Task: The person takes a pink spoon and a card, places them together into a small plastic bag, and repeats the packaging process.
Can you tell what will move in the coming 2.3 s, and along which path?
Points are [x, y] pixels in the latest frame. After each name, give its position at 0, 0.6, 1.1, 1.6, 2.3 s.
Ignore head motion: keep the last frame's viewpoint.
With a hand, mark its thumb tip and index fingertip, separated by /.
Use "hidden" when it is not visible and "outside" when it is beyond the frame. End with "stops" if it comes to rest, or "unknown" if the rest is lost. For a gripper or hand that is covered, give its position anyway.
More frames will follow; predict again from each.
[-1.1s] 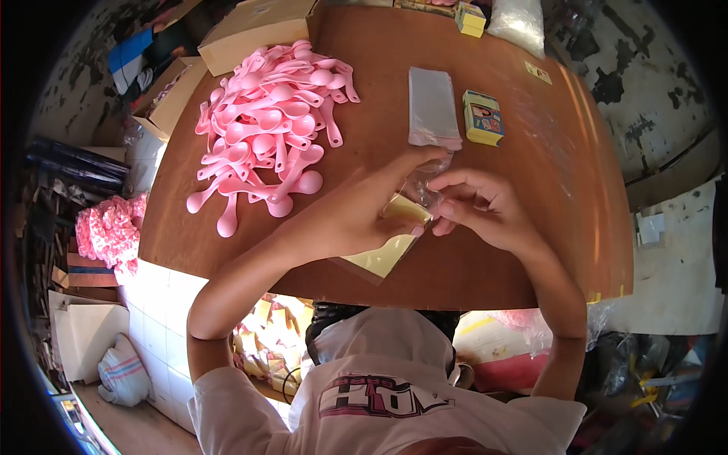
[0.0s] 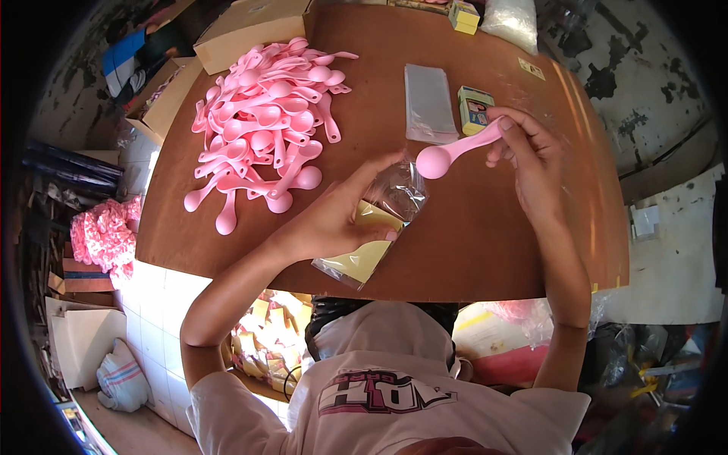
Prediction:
clear plastic bag with yellow card: [373, 225] [400, 215] [405, 231] [413, 234] [413, 233]
pink plastic spoon: [457, 148] [435, 192] [431, 218] stops
left hand: [395, 237]/[400, 154] [423, 225]/[434, 146] [424, 240]/[438, 162] [426, 246]/[446, 176] [425, 242]/[444, 169]
right hand: [503, 117]/[487, 111] [449, 169]/[444, 163] [448, 174]/[457, 165] [463, 174]/[460, 168] [469, 179]/[473, 167]

